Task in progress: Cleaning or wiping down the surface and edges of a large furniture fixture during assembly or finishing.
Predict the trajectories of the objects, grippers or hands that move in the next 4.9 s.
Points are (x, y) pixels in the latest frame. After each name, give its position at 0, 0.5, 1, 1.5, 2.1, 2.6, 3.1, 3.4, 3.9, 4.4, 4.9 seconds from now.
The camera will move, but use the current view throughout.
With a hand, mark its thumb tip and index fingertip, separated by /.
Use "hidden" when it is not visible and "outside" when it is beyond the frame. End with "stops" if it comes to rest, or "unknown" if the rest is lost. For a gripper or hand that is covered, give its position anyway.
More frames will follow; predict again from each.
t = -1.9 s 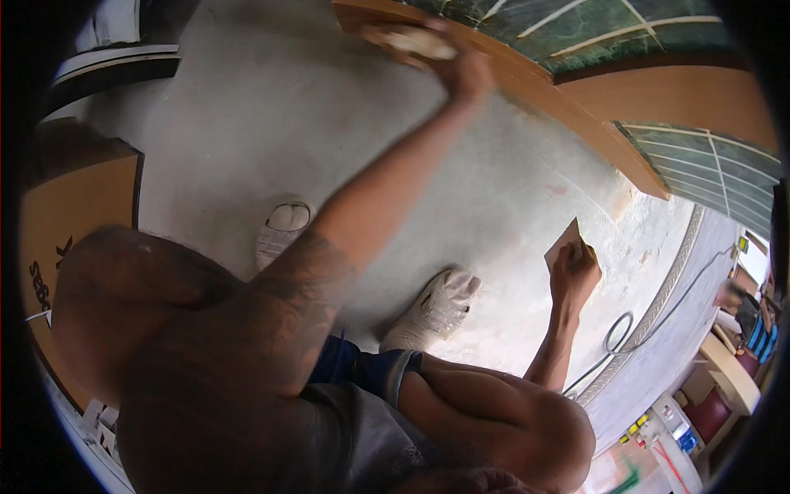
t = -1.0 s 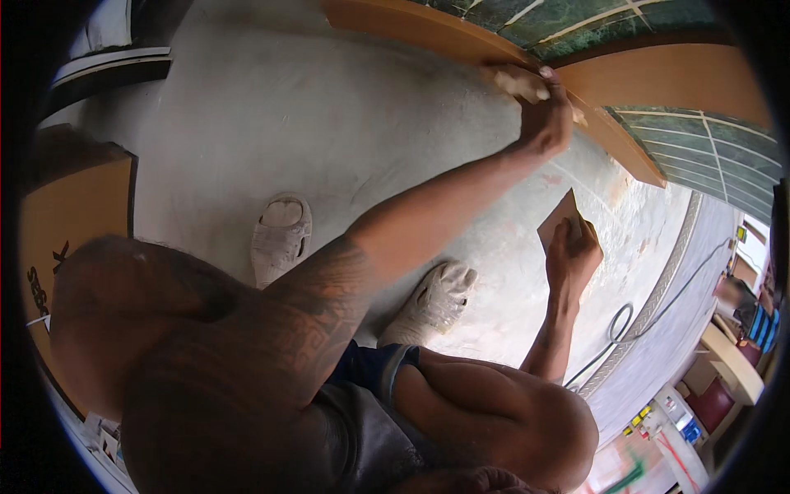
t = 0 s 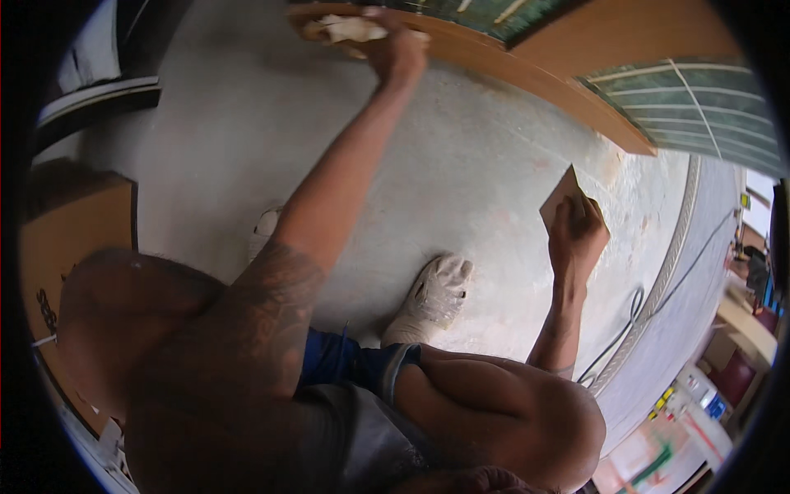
tan-stained cloth pad: (352, 31) (400, 45) (307, 31) (364, 35) (303, 68) (276, 112) (295, 110) (309, 107) (318, 111) (363, 110) (383, 108)
brown sandpaper square: (565, 200) (558, 196) (556, 203) (547, 207) (445, 72) (480, 77) (484, 84) (500, 90) (544, 102) (586, 118) (445, 66)
left hand: (370, 9)/(405, 28) (436, 20)/(460, 40) (344, 5)/(334, 16) (382, 11)/(422, 31) (261, 46)/(297, 33) (213, 105)/(250, 83) (234, 94)/(275, 74) (249, 89)/(289, 69) (261, 87)/(303, 73) (311, 78)/(352, 68) (335, 74)/(385, 72)
right hand: (572, 202)/(573, 191) (564, 201)/(566, 188) (561, 207)/(563, 195) (552, 208)/(552, 194) (457, 62)/(466, 60) (484, 76)/(499, 67) (499, 80)/(498, 79) (515, 83)/(507, 79) (551, 102)/(566, 98) (584, 115)/(602, 115) (445, 87)/(473, 54)

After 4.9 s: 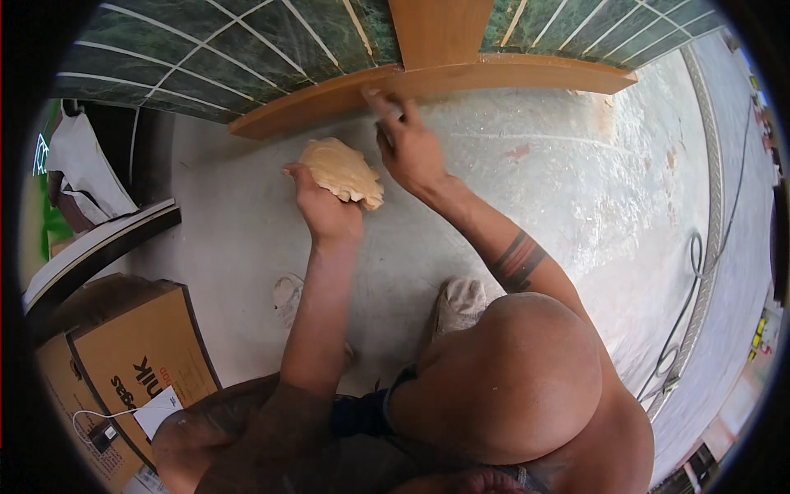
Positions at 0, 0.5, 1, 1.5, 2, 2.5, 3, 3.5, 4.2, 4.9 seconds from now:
tan-stained cloth pad: (341, 172) (452, 73) (478, 90) (434, 97) (502, 102) (505, 91) (441, 147) (399, 188) (409, 189) (407, 191)
brown sandpaper square: (384, 109) (531, 148) (572, 170) (593, 172) (613, 204) (603, 189) (549, 145) (606, 88) (620, 88) (618, 88)
left hand: (288, 161)/(332, 140) (460, 45)/(449, 56) (485, 60)/(506, 78) (431, 77)/(456, 78) (518, 83)/(506, 91) (526, 70)/(527, 95) (403, 115)/(451, 108) (347, 163)/(396, 158) (357, 157)/(410, 155) (353, 159)/(408, 155)
right hand: (393, 126)/(402, 85) (520, 151)/(529, 125) (577, 167)/(580, 159) (598, 170)/(592, 164) (621, 199)/(616, 192) (610, 185)/(603, 180) (550, 144)/(551, 137) (593, 86)/(609, 82) (615, 88)/(623, 78) (620, 87)/(620, 81)

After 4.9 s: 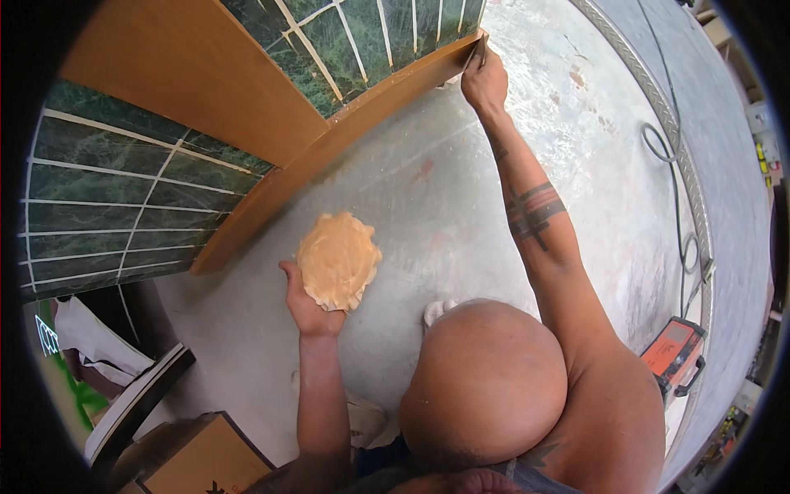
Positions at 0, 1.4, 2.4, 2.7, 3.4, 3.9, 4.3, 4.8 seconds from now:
tan-stained cloth pad: (338, 261) (338, 262) (345, 257) (348, 256) (353, 253) (357, 254) (358, 253) (352, 258)
brown sandpaper square: (479, 51) (482, 49) (479, 49) (465, 64) (469, 61) (464, 64) (440, 77) (472, 67)
left hand: (282, 259)/(326, 231) (282, 261)/(325, 233) (287, 256)/(334, 229) (291, 255)/(336, 229) (296, 248)/(341, 226) (297, 249)/(343, 227) (302, 246)/(350, 223) (296, 253)/(339, 231)
right hand: (479, 50)/(478, 43) (481, 48)/(480, 43) (477, 47)/(478, 42) (458, 67)/(458, 60) (476, 53)/(471, 55) (460, 66)/(464, 47) (439, 81)/(446, 58) (465, 73)/(476, 51)

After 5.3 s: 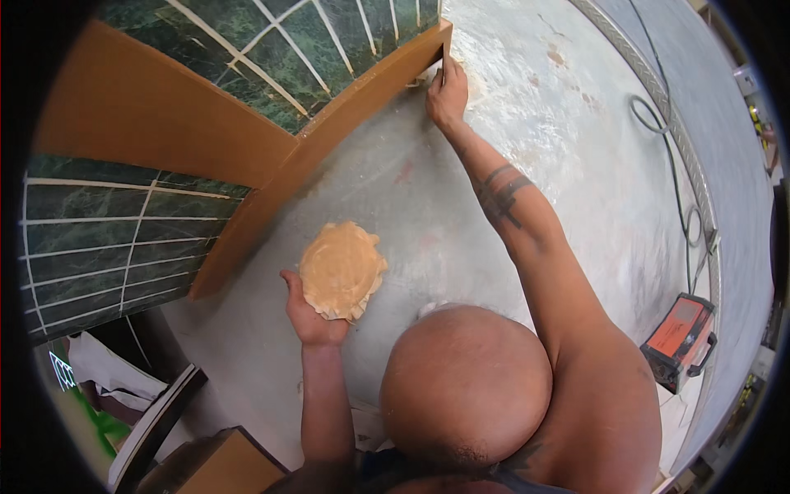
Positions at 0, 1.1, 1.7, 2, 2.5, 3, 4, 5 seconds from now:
tan-stained cloth pad: (341, 270) (345, 269) (345, 270) (337, 263) (331, 274) (332, 258) (251, 246) (320, 175)
brown sandpaper square: (443, 65) (449, 61) (385, 115) (446, 83) (378, 151) (396, 172) (369, 213) (509, 147)
left hand: (282, 273)/(322, 248) (287, 272)/(325, 250) (291, 269)/(330, 244) (280, 269)/(319, 238) (279, 275)/(315, 245) (281, 254)/(315, 225) (264, 231)/(271, 211) (316, 150)/(346, 142)
right hand: (439, 69)/(443, 50) (443, 71)/(450, 47) (393, 128)/(378, 96) (438, 90)/(441, 69) (386, 151)/(370, 128) (400, 166)/(405, 174) (389, 206)/(387, 196) (507, 142)/(501, 144)

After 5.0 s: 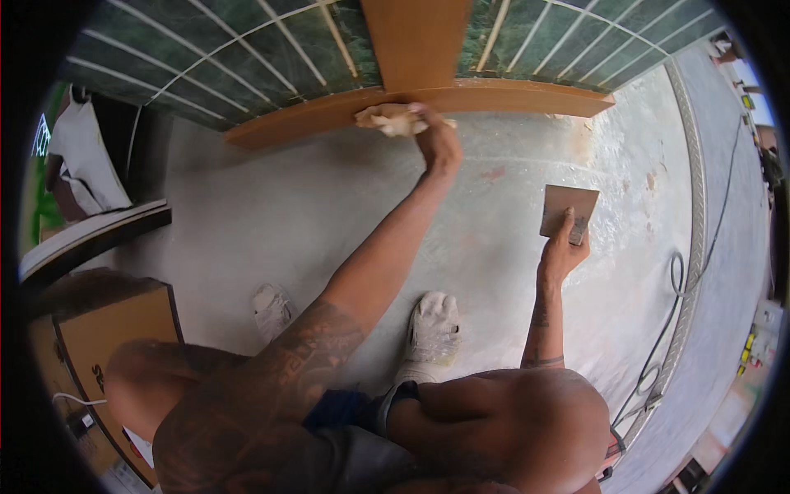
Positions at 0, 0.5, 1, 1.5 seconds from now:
tan-stained cloth pad: (397, 120) (298, 135) (414, 157) (458, 157)
brown sandpaper square: (568, 214) (543, 207) (471, 213) (486, 190)
left hand: (418, 98)/(435, 109) (329, 113)/(344, 116) (341, 160)/(372, 121) (448, 137)/(463, 119)
right hand: (571, 210)/(562, 207) (562, 214)/(553, 210) (454, 213)/(467, 212) (481, 184)/(478, 179)

